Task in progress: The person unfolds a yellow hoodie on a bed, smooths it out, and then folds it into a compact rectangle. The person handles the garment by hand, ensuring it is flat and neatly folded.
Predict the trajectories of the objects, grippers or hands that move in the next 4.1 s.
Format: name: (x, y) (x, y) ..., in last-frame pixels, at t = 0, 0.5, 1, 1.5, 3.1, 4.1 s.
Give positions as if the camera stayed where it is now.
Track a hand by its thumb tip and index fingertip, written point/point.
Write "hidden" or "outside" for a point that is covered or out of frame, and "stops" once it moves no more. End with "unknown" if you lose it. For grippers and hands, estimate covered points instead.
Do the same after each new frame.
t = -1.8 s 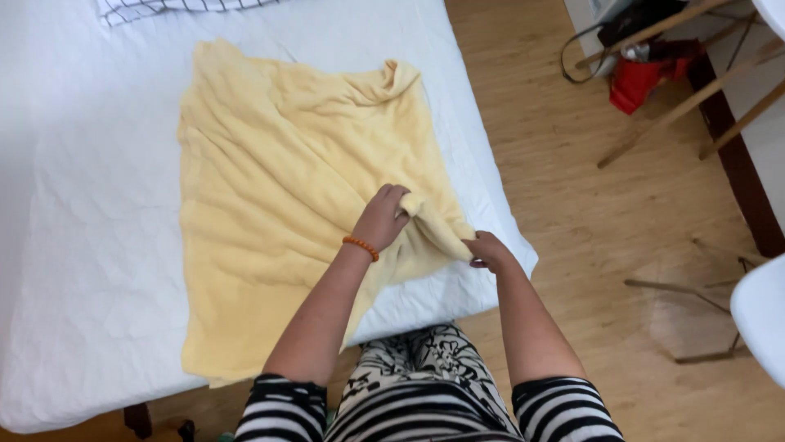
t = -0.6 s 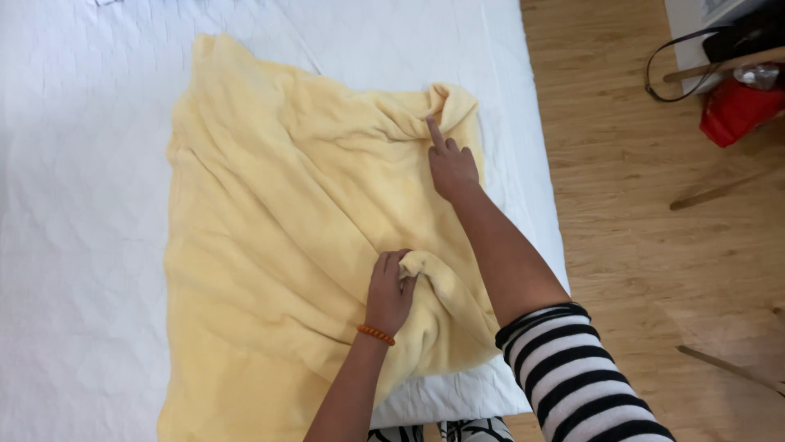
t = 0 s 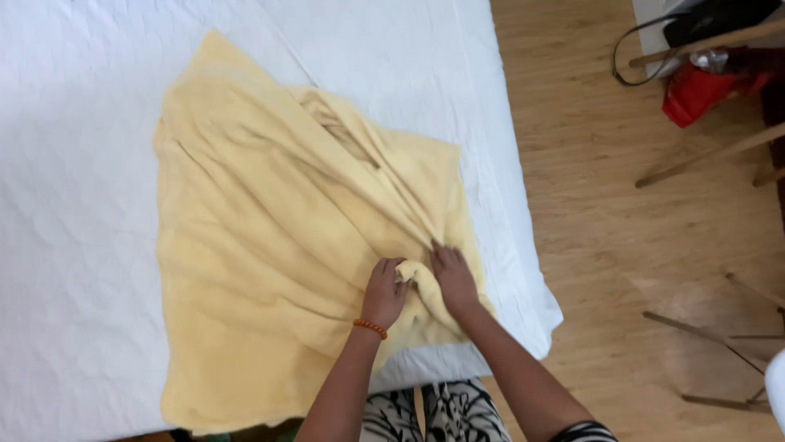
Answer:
yellow fleece cloth: (307, 239) (319, 244) (319, 250) (287, 287) (273, 154) (377, 234)
left hand: (405, 281)/(405, 262) (422, 305)/(425, 285) (425, 311)/(434, 295) (429, 303)/(449, 297) outside (282, 249)/(289, 234)
right hand: (437, 267)/(434, 248) (437, 247)/(441, 235) (455, 246)/(462, 240) (455, 292)/(464, 284) unknown

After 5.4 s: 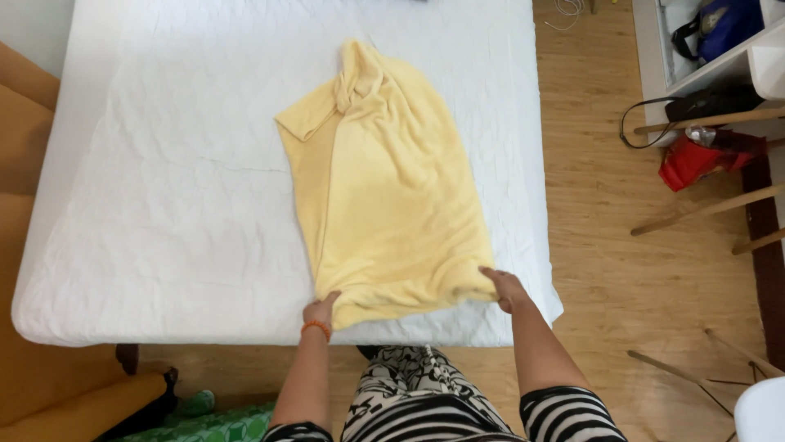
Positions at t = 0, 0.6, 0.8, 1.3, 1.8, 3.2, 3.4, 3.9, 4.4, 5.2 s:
yellow fleece cloth: (390, 190) (328, 92) (304, 64) (382, 189) (378, 179) (373, 90) (377, 86) (361, 63) (362, 60) (331, 156)
left hand: (338, 288)/(336, 293) (206, 121)/(222, 94) (196, 176)/(195, 131) (367, 308)/(352, 296) (384, 263)/(387, 257) (352, 118)/(353, 130) (343, 101)/(351, 106) (283, 22)/(291, 9) outside (328, 235)/(335, 230)
right hand: (480, 267)/(477, 272) (447, 67)/(426, 59) (488, 76)/(466, 53) (500, 261)/(508, 241) (382, 305)/(381, 256) (410, 224)/(398, 209) (421, 217)/(413, 205) (462, 131)/(470, 127) (498, 62)/(498, 47) (455, 248)/(445, 240)

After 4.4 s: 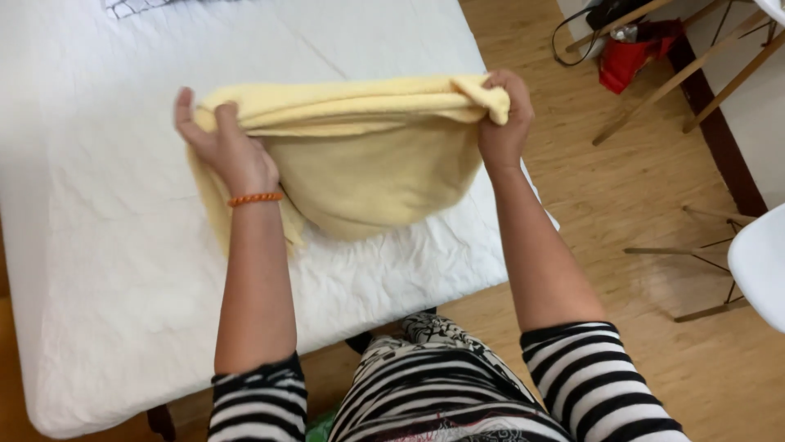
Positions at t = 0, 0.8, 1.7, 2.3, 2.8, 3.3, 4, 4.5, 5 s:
yellow fleece cloth: (350, 147) (323, 236) (339, 216) (333, 192) (335, 175) (342, 183) (337, 205) (350, 196) (349, 200)
left hand: (228, 110)/(185, 93) (351, 319)/(355, 310) (361, 302)/(364, 295) (291, 270)/(297, 266) (263, 231)/(274, 225) (250, 266)/(247, 267) (251, 322)/(224, 319) (305, 240)/(301, 221) (267, 259)/(249, 258)
right hand: (488, 98)/(486, 85) (483, 278)/(471, 274) (475, 260)/(488, 243) (398, 249)/(396, 257) (422, 217)/(419, 215) (438, 228)/(437, 227) (411, 259)/(434, 242) (373, 266)/(364, 253) (392, 255)/(383, 241)

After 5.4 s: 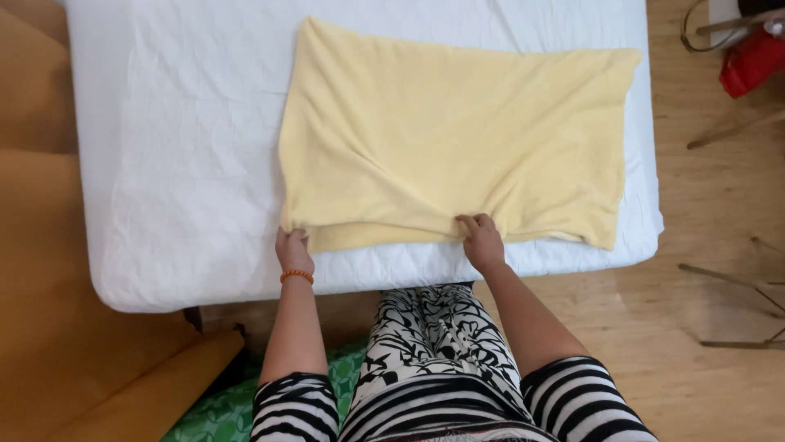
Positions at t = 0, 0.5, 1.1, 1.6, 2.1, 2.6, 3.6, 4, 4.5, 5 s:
yellow fleece cloth: (454, 145) (436, 143) (471, 147) (472, 116) (481, 116) (511, 114) (495, 91) (471, 67) (450, 83) (448, 72)
left hand: (297, 227)/(294, 217) (266, 235)/(271, 230) (334, 231)/(317, 216) (468, 212)/(478, 202) (487, 214)/(489, 193) (504, 215)/(502, 214) (345, 157)/(350, 163) (323, 105)/(335, 97) (311, 176)/(310, 167) (301, 179)/(277, 181)
right hand: (470, 239)/(458, 217) (445, 219)/(445, 214) (517, 245)/(516, 238) (589, 204)/(600, 202) (605, 196)/(609, 197) (646, 192)/(647, 188) (481, 170)/(490, 176) (502, 145)/(498, 137) (480, 178)/(478, 173) (476, 177)/(470, 174)

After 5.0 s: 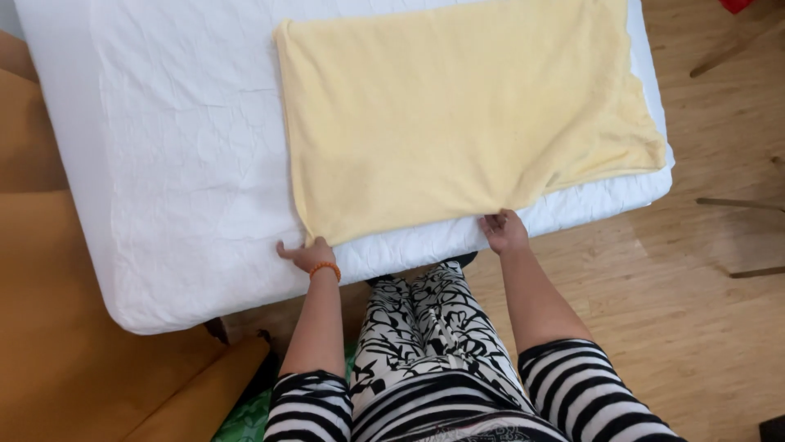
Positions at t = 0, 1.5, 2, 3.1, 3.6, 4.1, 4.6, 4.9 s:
yellow fleece cloth: (464, 117) (493, 149) (526, 141) (567, 157) (555, 155) (580, 173) stops
left hand: (322, 242)/(298, 246) (489, 255)/(501, 218) (513, 260)/(523, 213) (569, 267)/(596, 226) (573, 272)/(597, 230) (595, 227)/(592, 209) (586, 197)/(570, 161) (579, 182)/(567, 152)
right hand: (503, 212)/(496, 209) (602, 210)/(597, 208) (635, 232)/(628, 230) (689, 206)/(707, 202) (685, 175)/(682, 174) (644, 186)/(654, 157) (656, 164)/(676, 139) (640, 135)/(655, 107)

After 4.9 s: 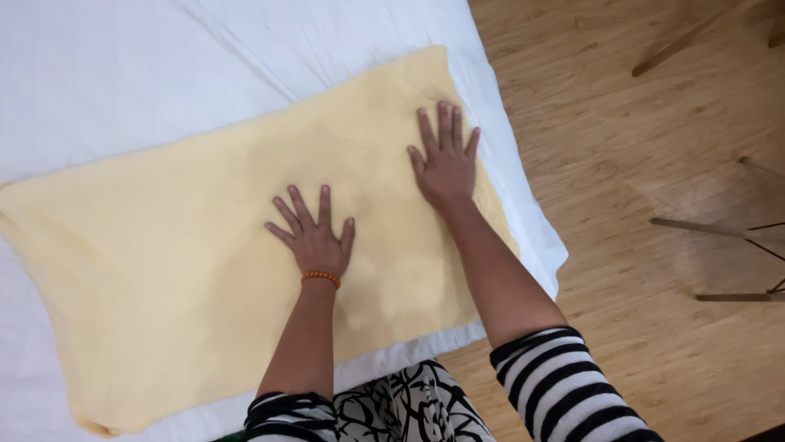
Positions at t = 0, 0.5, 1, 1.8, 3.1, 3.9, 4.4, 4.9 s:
yellow fleece cloth: (264, 243) (264, 243) (264, 243) (263, 243) (272, 255) (253, 189) (246, 170) (195, 158)
left hand: (352, 218)/(325, 185) (349, 220)/(323, 187) (349, 214)/(321, 176) (328, 356)/(314, 317) (134, 323)/(118, 293) (99, 155)/(83, 136) (65, 115)/(93, 120) (134, 232)/(126, 204)
right hand: (410, 149)/(421, 111) (388, 108)/(395, 66) (438, 208)/(452, 172) (499, 240)/(518, 212) (186, 314)/(180, 272) (144, 238)/(146, 177) (142, 233)/(140, 179) (155, 268)/(147, 228)

